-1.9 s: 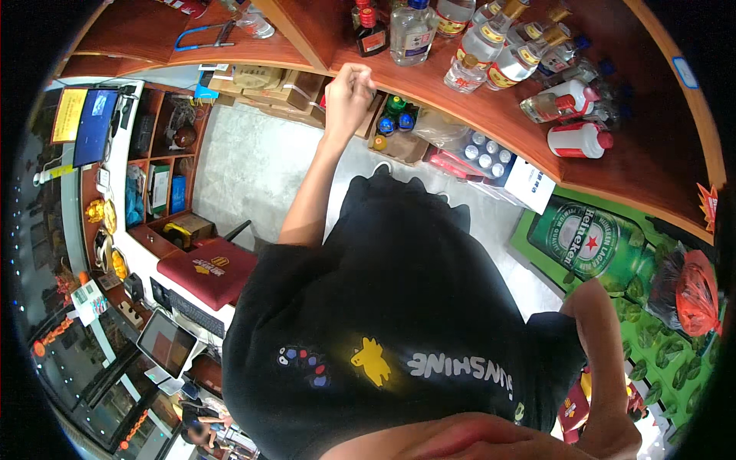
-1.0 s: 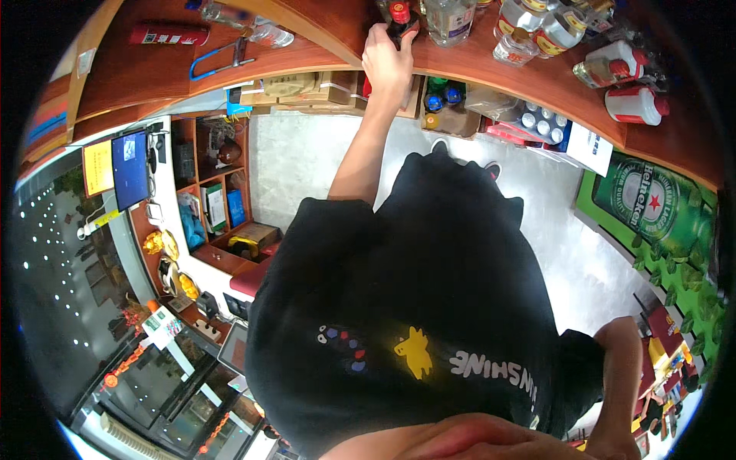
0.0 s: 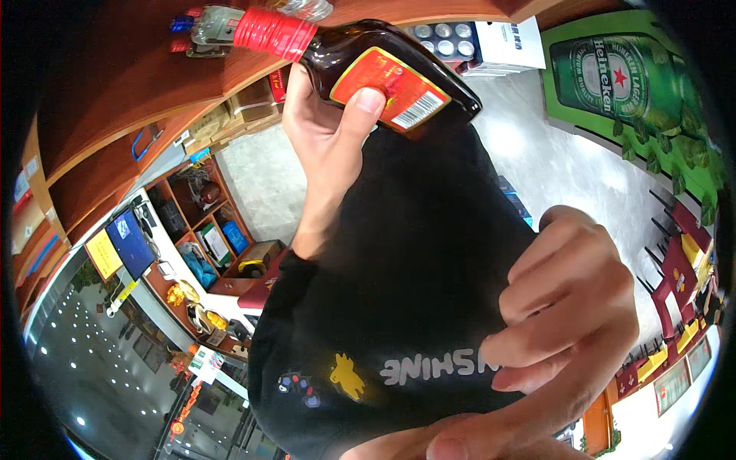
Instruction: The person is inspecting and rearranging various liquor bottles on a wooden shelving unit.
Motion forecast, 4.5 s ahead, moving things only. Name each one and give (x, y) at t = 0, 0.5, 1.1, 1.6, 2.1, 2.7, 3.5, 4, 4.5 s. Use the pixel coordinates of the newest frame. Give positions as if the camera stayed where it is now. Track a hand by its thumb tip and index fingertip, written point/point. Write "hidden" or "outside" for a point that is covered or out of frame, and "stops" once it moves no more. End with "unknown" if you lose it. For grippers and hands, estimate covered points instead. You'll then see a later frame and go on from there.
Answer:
small dark brown bottle with red cap and red-yellow label: (374, 78) (435, 118) (287, 104) (272, 64) (229, 73) hidden hidden hidden hidden
left hand: (373, 87)/(339, 42) (420, 139)/(399, 65) (278, 96)/(293, 82) (246, 81)/(286, 54) (252, 96)/(236, 60) unknown
right hand: (500, 350)/(476, 400) (541, 332)/(549, 369) (351, 105)/(344, 92) (295, 93)/(302, 74) (266, 91)/(281, 58) unknown

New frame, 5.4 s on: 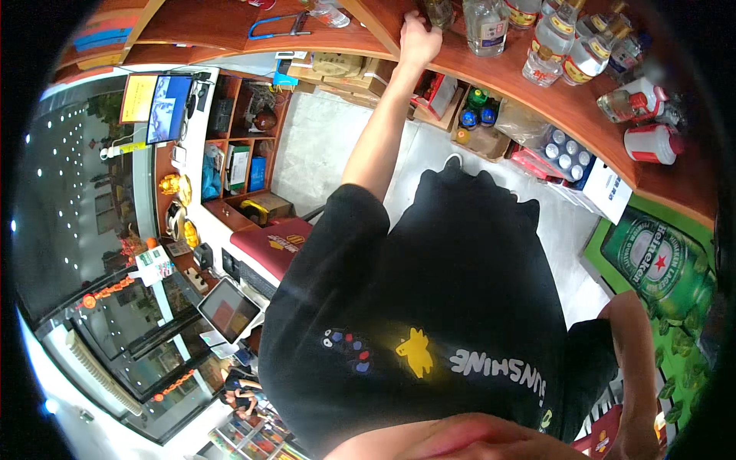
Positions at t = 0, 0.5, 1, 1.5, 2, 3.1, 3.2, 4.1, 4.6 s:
clear flat bottle with blue cap and blue-white label: (486, 25) (488, 32) (478, 31) (510, 141) (530, 174) (550, 157) (549, 158) hidden hidden
left hand: (433, 28)/(416, 14) (484, 34)/(465, 8) (484, 41)/(457, 21) (503, 135)/(489, 108) (530, 154)/(521, 149) (536, 168)/(535, 129) (536, 171)/(535, 129) unknown

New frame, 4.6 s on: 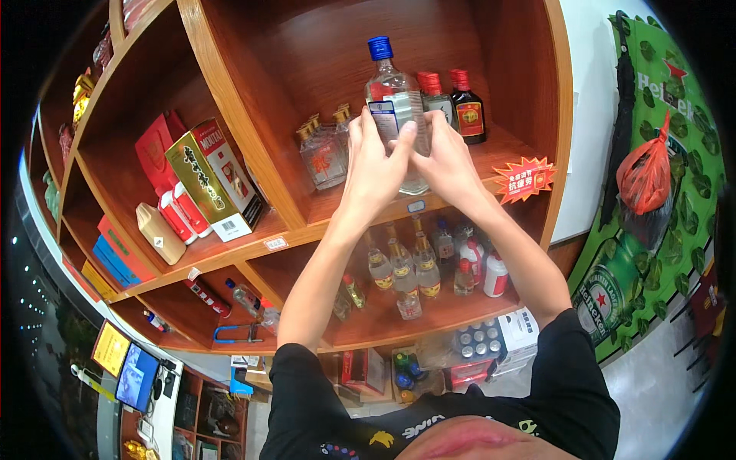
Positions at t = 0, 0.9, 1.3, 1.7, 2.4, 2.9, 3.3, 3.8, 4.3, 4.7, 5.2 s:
clear flat bottle with blue cap and blue-white label: (396, 117) (356, 135) (378, 175) hidden hidden hidden hidden hidden hidden hidden hidden
small clear bottle with gold cap and red character: (408, 304) (408, 304) (408, 304) (408, 304) (411, 308) (408, 338) (393, 355) (442, 351) (500, 333) (518, 338) (510, 341)
left hand: (407, 130)/(377, 105) (364, 142)/(332, 127) (368, 135)/(350, 112) unknown
right hand: (401, 143)/(426, 119) (378, 172)/(388, 155) (387, 159)/(399, 138) unknown

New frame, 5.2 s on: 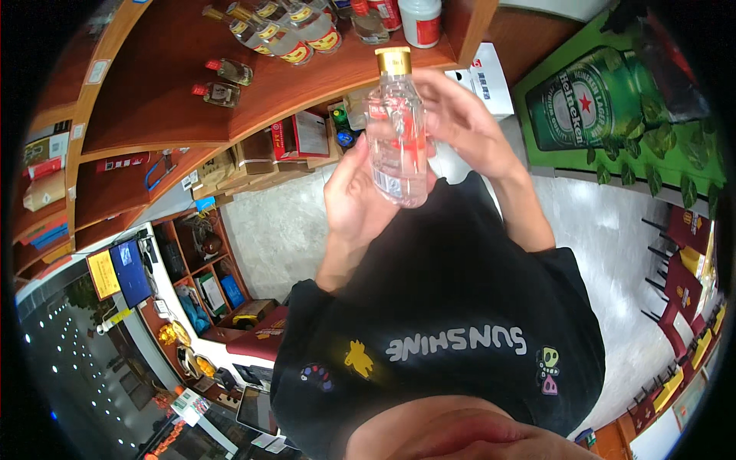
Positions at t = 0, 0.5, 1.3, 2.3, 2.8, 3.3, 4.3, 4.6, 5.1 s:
small clear bottle with gold cap and red character: (398, 136) (277, 98) hidden hidden hidden hidden hidden hidden hidden
left hand: (351, 140)/(406, 121) (237, 146)/(262, 96) unknown
right hand: (429, 119)/(395, 79) (271, 119)/(255, 51) unknown

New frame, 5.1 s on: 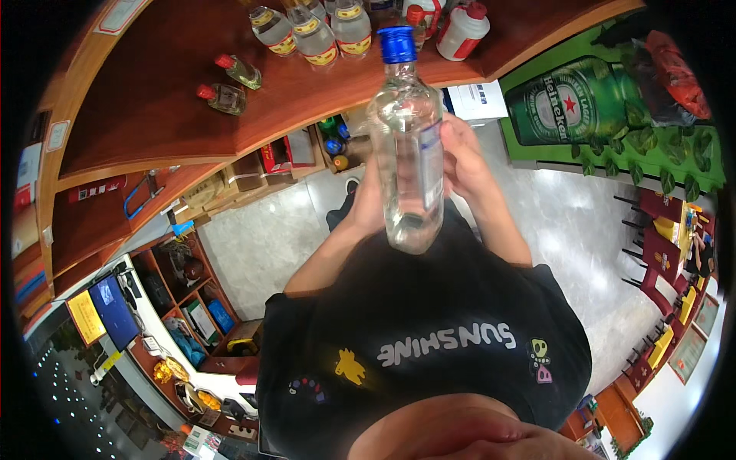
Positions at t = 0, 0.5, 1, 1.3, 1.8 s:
clear flat bottle with blue cap and blue-white label: (408, 152) (390, 147) (404, 150) (415, 97) outside
left hand: (382, 141)/(441, 145) (364, 144)/(389, 136) (384, 125)/(437, 154) (414, 152)/(406, 100) outside
right hand: (447, 129)/(410, 122) (421, 126)/(413, 115) (442, 131)/(413, 96) (421, 105)/(440, 68) outside

